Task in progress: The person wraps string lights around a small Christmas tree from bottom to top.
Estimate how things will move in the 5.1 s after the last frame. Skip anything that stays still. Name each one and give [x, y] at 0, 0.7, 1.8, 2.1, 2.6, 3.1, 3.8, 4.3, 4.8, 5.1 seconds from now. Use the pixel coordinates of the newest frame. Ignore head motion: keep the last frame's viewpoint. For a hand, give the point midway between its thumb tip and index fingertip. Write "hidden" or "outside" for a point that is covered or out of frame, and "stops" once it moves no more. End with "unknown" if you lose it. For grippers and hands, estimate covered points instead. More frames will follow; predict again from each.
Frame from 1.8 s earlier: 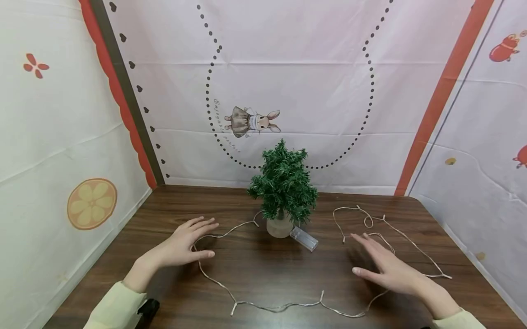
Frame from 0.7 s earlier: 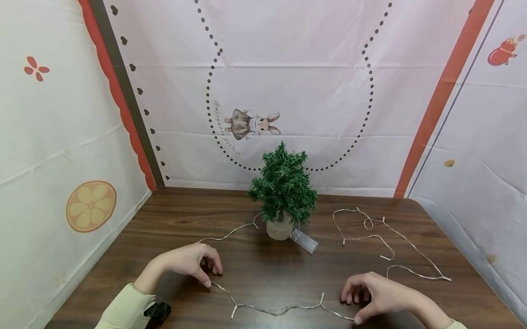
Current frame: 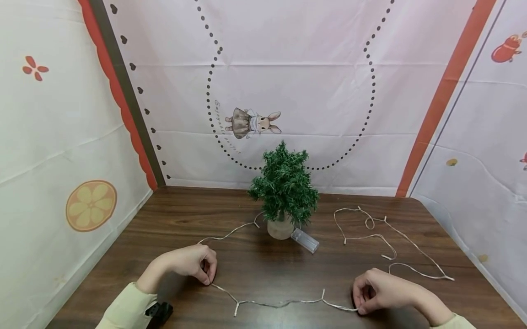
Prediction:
white string lights with battery box: [322, 300] [328, 294] [332, 258] [336, 253] [340, 238] [344, 226] [349, 214] [353, 216] [354, 209] [354, 210]
left hand: [205, 285] [203, 287] [214, 247] [212, 243] [213, 237] [215, 223] [227, 207] [240, 203] [246, 202] [248, 200]
right hand: [357, 314] [366, 298] [392, 258] [402, 250] [426, 240] [451, 230] [468, 208] [465, 191] [474, 185] [475, 184]

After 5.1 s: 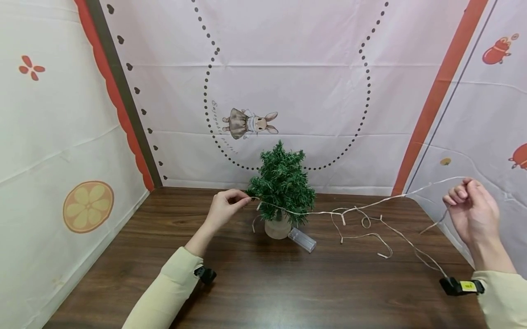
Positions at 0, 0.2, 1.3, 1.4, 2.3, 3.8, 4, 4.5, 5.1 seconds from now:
left hand: [245, 200] [244, 198] [246, 204] [248, 204] [246, 186] [382, 177] [383, 184] [385, 186] [372, 165]
right hand: [468, 182] [467, 181] [456, 158] [450, 156] [435, 154] [427, 152] [425, 153] [418, 157] [411, 166]

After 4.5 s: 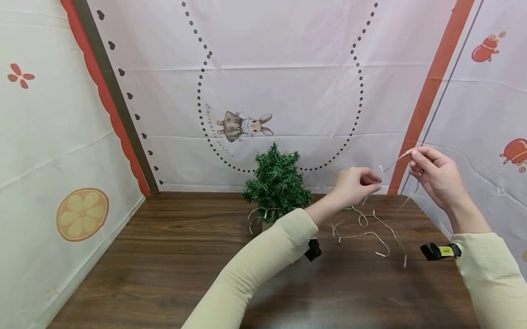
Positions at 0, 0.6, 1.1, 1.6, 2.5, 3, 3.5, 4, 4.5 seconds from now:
white string lights with battery box: [356, 208] [349, 203] [337, 198] [332, 193] [313, 180] [309, 174] [303, 177] [305, 135] [297, 131]
left hand: [380, 185] [367, 165] [354, 148] [343, 137] [305, 119] [283, 117] [269, 124] [254, 132] [249, 135]
right hand: [411, 155] [404, 164] [409, 179] [419, 184] [427, 184] [419, 174] [409, 152] [388, 139] [374, 136]

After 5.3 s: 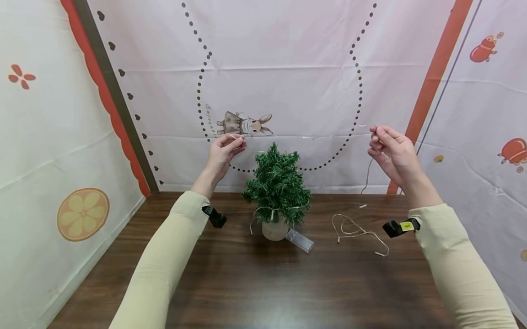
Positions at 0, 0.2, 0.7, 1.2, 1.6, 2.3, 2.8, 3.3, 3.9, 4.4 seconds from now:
white string lights with battery box: [305, 136] [305, 136] [305, 136] [299, 154] [302, 167] [298, 167] [301, 185] [302, 194] [309, 199] [316, 195]
left hand: [238, 139] [238, 140] [238, 143] [231, 151] [228, 164] [224, 169] [226, 180] [229, 190] [236, 196] [238, 167]
right hand: [372, 130] [372, 130] [373, 129] [372, 143] [368, 161] [364, 168] [364, 184] [366, 197] [373, 205] [381, 191]

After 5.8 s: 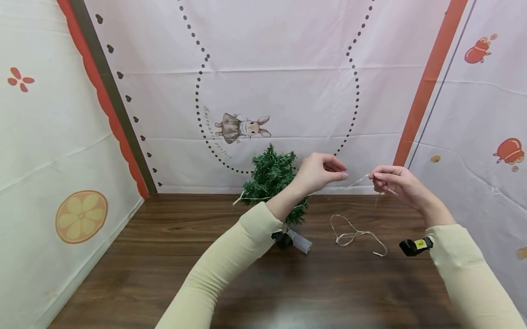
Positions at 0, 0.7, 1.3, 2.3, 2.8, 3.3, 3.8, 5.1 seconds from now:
white string lights with battery box: [350, 186] [358, 180] [325, 179] [337, 153] [336, 154] [334, 140] [319, 138] [292, 136]
left hand: [344, 173] [353, 179] [326, 159] [312, 144] [315, 144] [311, 139] [294, 136] [264, 138]
right hand: [372, 177] [365, 180] [392, 188] [426, 184] [425, 170] [432, 158] [409, 147] [362, 134]

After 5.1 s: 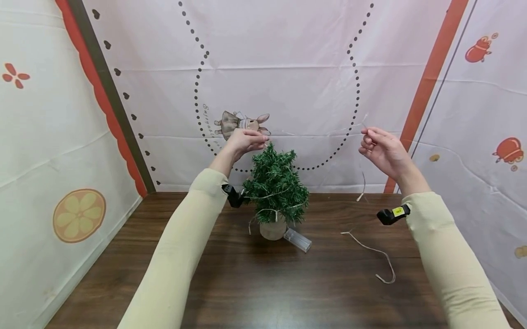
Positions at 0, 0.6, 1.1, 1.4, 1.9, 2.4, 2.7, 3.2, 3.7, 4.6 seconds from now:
white string lights with battery box: [292, 134] [286, 129] [278, 192] [278, 191] [277, 193] [277, 192] [276, 193] [278, 192] [278, 192] [280, 188]
left hand: [264, 136] [268, 136] [258, 144] [254, 147] [253, 143] [240, 139] [235, 145] [228, 152] [227, 162] [230, 178]
right hand: [363, 133] [361, 131] [353, 133] [350, 134] [339, 132] [340, 144] [349, 152] [359, 167] [352, 186] [354, 203]

